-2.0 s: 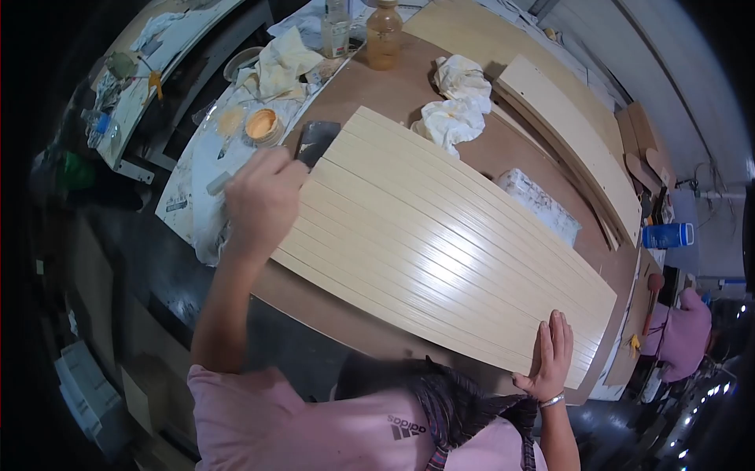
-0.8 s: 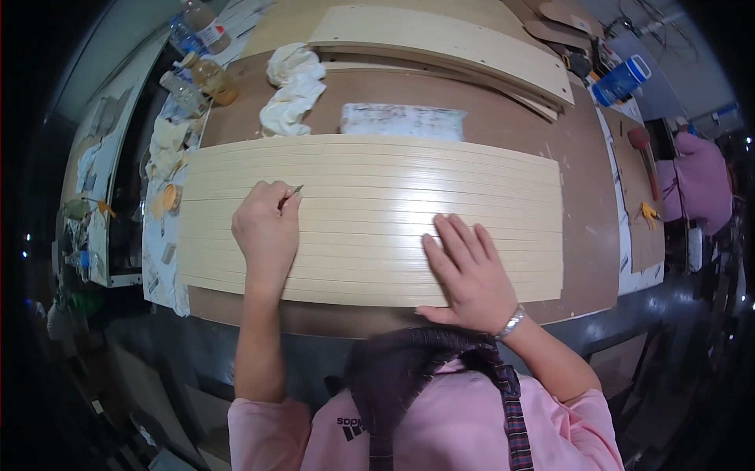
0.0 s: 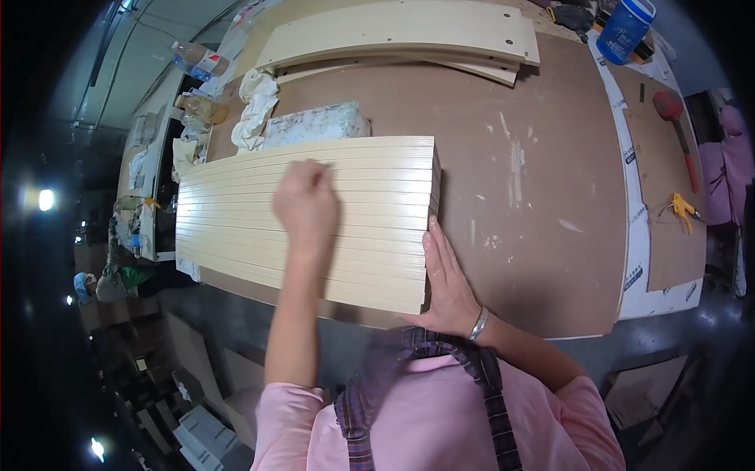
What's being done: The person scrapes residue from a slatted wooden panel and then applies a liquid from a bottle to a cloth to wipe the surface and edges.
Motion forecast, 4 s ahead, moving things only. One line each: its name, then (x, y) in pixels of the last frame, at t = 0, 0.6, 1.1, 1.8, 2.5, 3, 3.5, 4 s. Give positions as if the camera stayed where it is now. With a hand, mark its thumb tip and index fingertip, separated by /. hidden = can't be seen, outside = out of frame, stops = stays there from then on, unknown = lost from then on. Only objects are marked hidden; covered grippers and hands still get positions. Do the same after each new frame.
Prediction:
small metal scraper blade: (329, 167) (362, 152) (376, 152) (348, 172) (414, 168) (345, 155) (421, 173) (358, 158)
slatted stack of pale wooden panels: (301, 221) (289, 237) (286, 235) (287, 237) (293, 234) (289, 235) stops
left hand: (327, 172)/(324, 175) (369, 159)/(363, 163) (379, 155)/(371, 162) (349, 180)/(348, 182) (407, 171)/(400, 171) (347, 162)/(343, 166) (415, 178)/(406, 180) (363, 165)/(358, 168)
right hand: (396, 310)/(428, 230) (387, 320)/(416, 247) stops

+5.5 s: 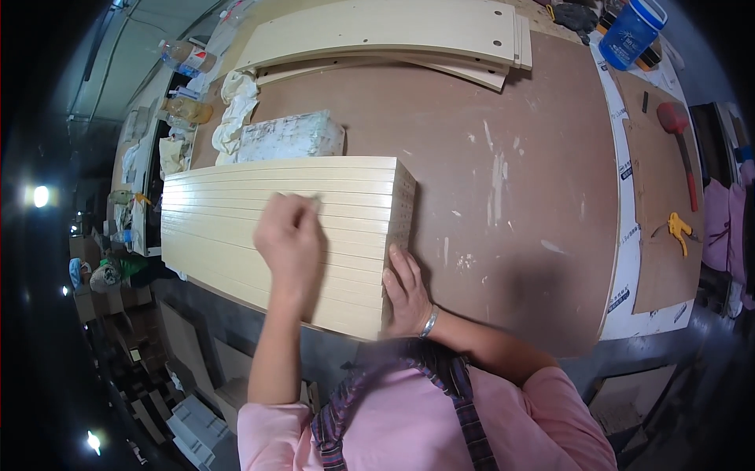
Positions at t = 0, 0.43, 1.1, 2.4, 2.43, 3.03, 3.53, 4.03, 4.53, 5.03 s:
small metal scraper blade: (316, 198) (363, 227) (344, 218) (381, 227) (390, 229) hidden hidden (399, 220) (347, 171) (269, 187)
left hand: (320, 208)/(320, 212) (346, 227)/(341, 232) (341, 225)/(329, 229) (372, 230)/(365, 234) (367, 228)/(360, 232) (374, 240)/(370, 242) (365, 233)/(368, 235) (369, 215)/(369, 216) (354, 179)/(343, 180) (271, 192)/(264, 187)

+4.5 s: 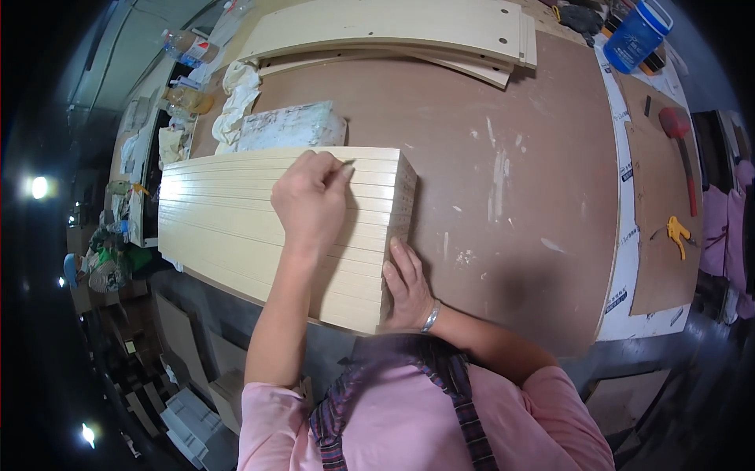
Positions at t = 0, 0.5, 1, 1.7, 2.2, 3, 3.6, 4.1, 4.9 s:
small metal scraper blade: (348, 164) (268, 178) (335, 205) (340, 213) (354, 211) (340, 212) (339, 213) (260, 234) (309, 278)
left hand: (355, 172)/(344, 172) (270, 183)/(264, 178) (322, 215)/(317, 212) (337, 226)/(332, 224) (346, 221)/(343, 221) (339, 226)/(336, 224) (341, 223)/(337, 225) (271, 236)/(269, 239) (313, 286)/(307, 285)

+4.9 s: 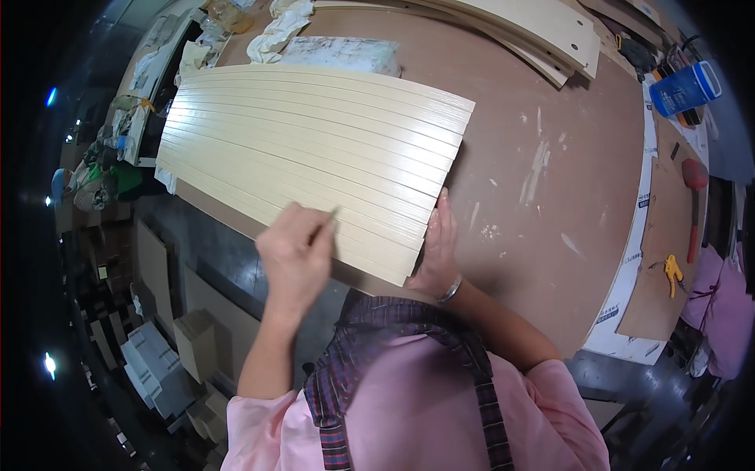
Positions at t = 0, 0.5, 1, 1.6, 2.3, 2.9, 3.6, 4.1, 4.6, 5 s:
small metal scraper blade: (334, 213) (328, 213) (376, 221) (383, 213) (393, 204) (272, 276) (174, 198) (170, 145) (189, 139) (197, 154)
slatted stack of pale wooden panels: (307, 159) (308, 159) (312, 157) (309, 155) (307, 153) (313, 148) (282, 136) (247, 140) (239, 131) (242, 131)
left hand: (336, 224)/(330, 221) (331, 224)/(324, 221) (375, 235)/(374, 233) (375, 225)/(371, 219) (383, 210)/(380, 212) (270, 258)/(268, 259) (170, 183)/(172, 182) (169, 139)/(171, 133) (197, 142)/(199, 137) (196, 135)/(196, 129)
right hand: (380, 269)/(435, 208) (378, 266)/(439, 208) (383, 264)/(436, 206) (379, 259)/(441, 205) (378, 260)/(441, 206) (389, 269)/(446, 207) (461, 257)/(484, 234) (463, 256)/(510, 249) (415, 189)/(449, 148) (463, 127)/(511, 103)

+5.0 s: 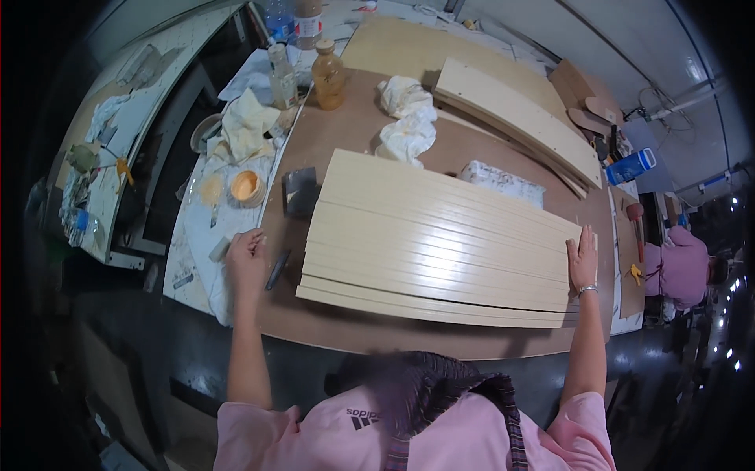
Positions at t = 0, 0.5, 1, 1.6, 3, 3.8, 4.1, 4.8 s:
large white stained cloth: (406, 138) (406, 138) (406, 148) (458, 129) (396, 155) (371, 115) (398, 126) (395, 134)
small bottle of amber liquid: (329, 78) (329, 78) (329, 78) (329, 78) (329, 78) (437, 83) (441, 116) (467, 116)
left hand: (264, 240)/(262, 231) (323, 152)/(324, 144) (398, 144)/(404, 137) (417, 106)/(419, 95) (368, 139)/(385, 131) (347, 95)/(371, 92) (394, 101)/(404, 105) (384, 107)/(395, 111)
right hand: (569, 241)/(586, 225) (574, 237)/(592, 230) (563, 238)/(579, 225) (473, 113)/(481, 116) (362, 92)/(372, 68) (432, 106)/(433, 75) (452, 135)/(446, 110) (469, 125)/(464, 111)

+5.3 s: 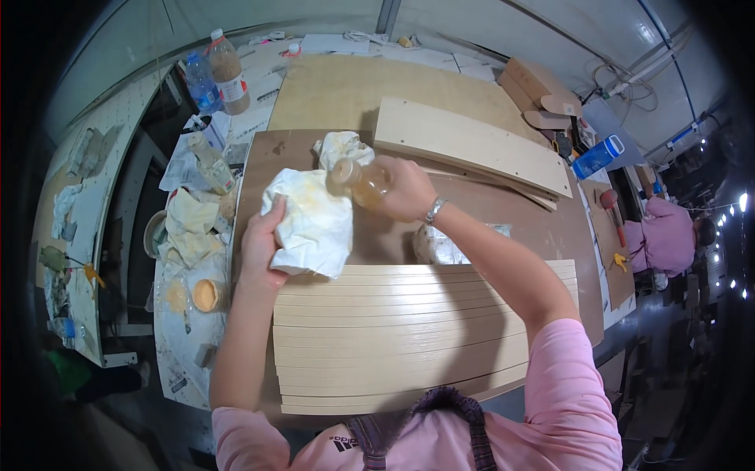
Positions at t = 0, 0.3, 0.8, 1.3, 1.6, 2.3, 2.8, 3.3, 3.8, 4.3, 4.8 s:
slatted stack of pale wooden panels: (419, 336) (419, 336) (419, 336) (442, 317) (437, 311) (426, 313) (423, 316) (433, 320) (443, 317) (441, 321) (434, 324)
large white stained cloth: (310, 224) (271, 239) (417, 271) (521, 263) (539, 260) (544, 262) (526, 262) (412, 251) (497, 259) (493, 259) (363, 269)
small bottle of amber liquid: (368, 185) (328, 184) stops
left hand: (280, 195)/(300, 191) (239, 218)/(257, 206) (437, 293)/(436, 273) (521, 294)/(539, 269) (536, 284)/(548, 264) (539, 286)/(550, 268) (525, 282)/(536, 261) (420, 291)/(426, 259) (498, 297)/(510, 279) (505, 289)/(513, 272) (397, 288)/(397, 265)
right hand: (370, 200)/(375, 175) (324, 206)/(327, 162) (555, 225)/(551, 209) (553, 259)/(540, 252) (549, 259)/(539, 253) (548, 258)/(538, 253) (546, 258)/(535, 252) (556, 258)/(546, 253) stops

